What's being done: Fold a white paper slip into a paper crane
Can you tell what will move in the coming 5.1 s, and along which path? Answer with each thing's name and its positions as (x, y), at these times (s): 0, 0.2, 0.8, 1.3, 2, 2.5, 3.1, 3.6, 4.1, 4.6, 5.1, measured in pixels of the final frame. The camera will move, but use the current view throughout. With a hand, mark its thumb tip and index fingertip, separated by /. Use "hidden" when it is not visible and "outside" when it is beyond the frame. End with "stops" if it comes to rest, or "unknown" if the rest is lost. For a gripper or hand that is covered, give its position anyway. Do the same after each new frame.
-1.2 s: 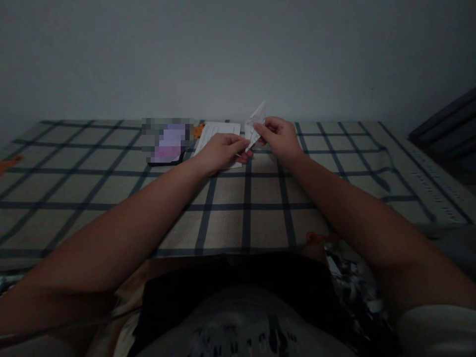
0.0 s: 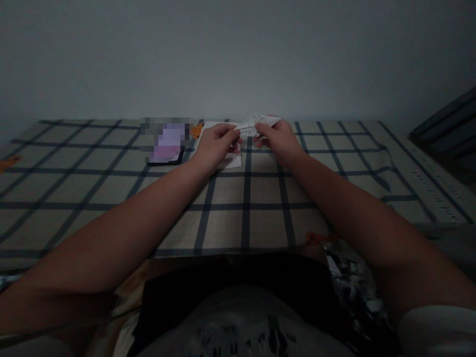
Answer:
folded white paper slip: (253, 126) (251, 125) (247, 134) (248, 142) (246, 145) (245, 145) (245, 144) (245, 145) stops
left hand: (241, 132)/(241, 136) (239, 128)/(238, 132) (236, 127)/(233, 132) (240, 130)/(239, 136) (238, 131)/(236, 139) (236, 130)/(235, 139) (236, 121)/(236, 137) (240, 130)/(239, 137) (243, 134)/(242, 140) stops
right hand: (250, 120)/(254, 123) (249, 122)/(252, 124) (248, 122)/(247, 133) (244, 137)/(249, 142) (243, 144)/(253, 147) (242, 145)/(252, 148) (242, 141)/(251, 145) (245, 135)/(249, 141) (244, 143)/(252, 146) stops

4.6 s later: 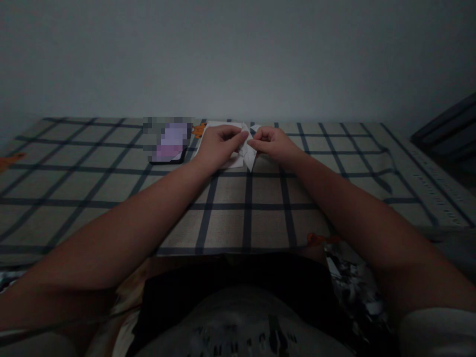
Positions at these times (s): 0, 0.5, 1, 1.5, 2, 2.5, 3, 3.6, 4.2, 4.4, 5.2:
folded white paper slip: (249, 148) (247, 148) (246, 149) (250, 137) (249, 129) (249, 128) (244, 135) (240, 130) (244, 137) stops
right hand: (246, 143)/(256, 145) (246, 144)/(254, 146) (245, 147)/(253, 148) (247, 131)/(256, 137) (246, 130)/(258, 136) (250, 139)/(255, 139) (247, 132)/(251, 126) (245, 132)/(250, 127) (246, 138)/(252, 134) (246, 137)/(252, 134) (249, 135)/(249, 136)

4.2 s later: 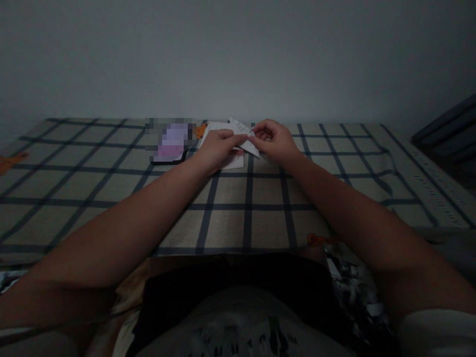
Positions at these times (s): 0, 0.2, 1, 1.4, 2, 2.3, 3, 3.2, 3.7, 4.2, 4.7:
right hand: (246, 139)/(253, 135) (247, 138)/(253, 135) (249, 136)/(250, 137) (246, 137)/(251, 141) (246, 139)/(251, 137) (245, 138)/(251, 140) (246, 135)/(255, 141) (246, 135)/(254, 140) (248, 131)/(257, 138) (251, 127)/(262, 135) (256, 124)/(263, 131)

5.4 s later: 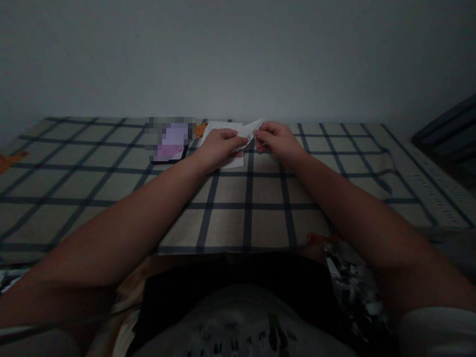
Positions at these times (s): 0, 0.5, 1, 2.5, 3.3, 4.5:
right hand: (249, 131)/(258, 138) (247, 134)/(255, 141) (248, 139)/(255, 142) (253, 121)/(257, 134) (260, 118)/(259, 120) (251, 136)/(250, 134)

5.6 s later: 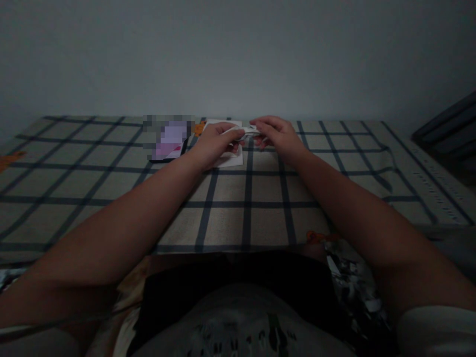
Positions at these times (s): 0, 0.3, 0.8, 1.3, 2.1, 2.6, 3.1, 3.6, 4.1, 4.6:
left hand: (247, 132)/(243, 139) (247, 131)/(244, 140) (248, 132)/(243, 141) (245, 133)/(242, 141) (246, 137)/(243, 138) (245, 134)/(243, 136) (249, 138)/(245, 140) stops
right hand: (252, 122)/(248, 130) (250, 126)/(253, 140) (251, 123)/(256, 142) (248, 122)/(256, 144) (257, 114)/(254, 137) (252, 121)/(259, 136) (249, 128)/(258, 139) (247, 126)/(257, 140) (249, 132)/(256, 139) (247, 134)/(254, 141)

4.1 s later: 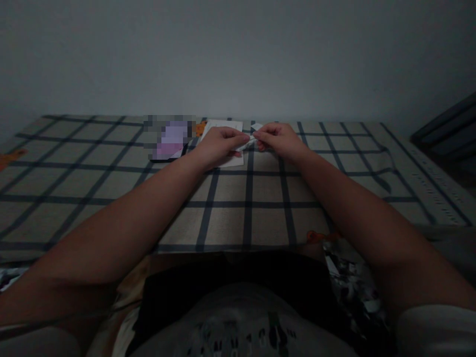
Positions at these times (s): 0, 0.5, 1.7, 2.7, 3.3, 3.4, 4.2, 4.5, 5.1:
right hand: (250, 133)/(256, 140) (247, 135)/(254, 141) (248, 130)/(253, 135) (246, 144)/(256, 142) (247, 135)/(254, 139) (247, 135)/(254, 139) (246, 138)/(254, 139) stops

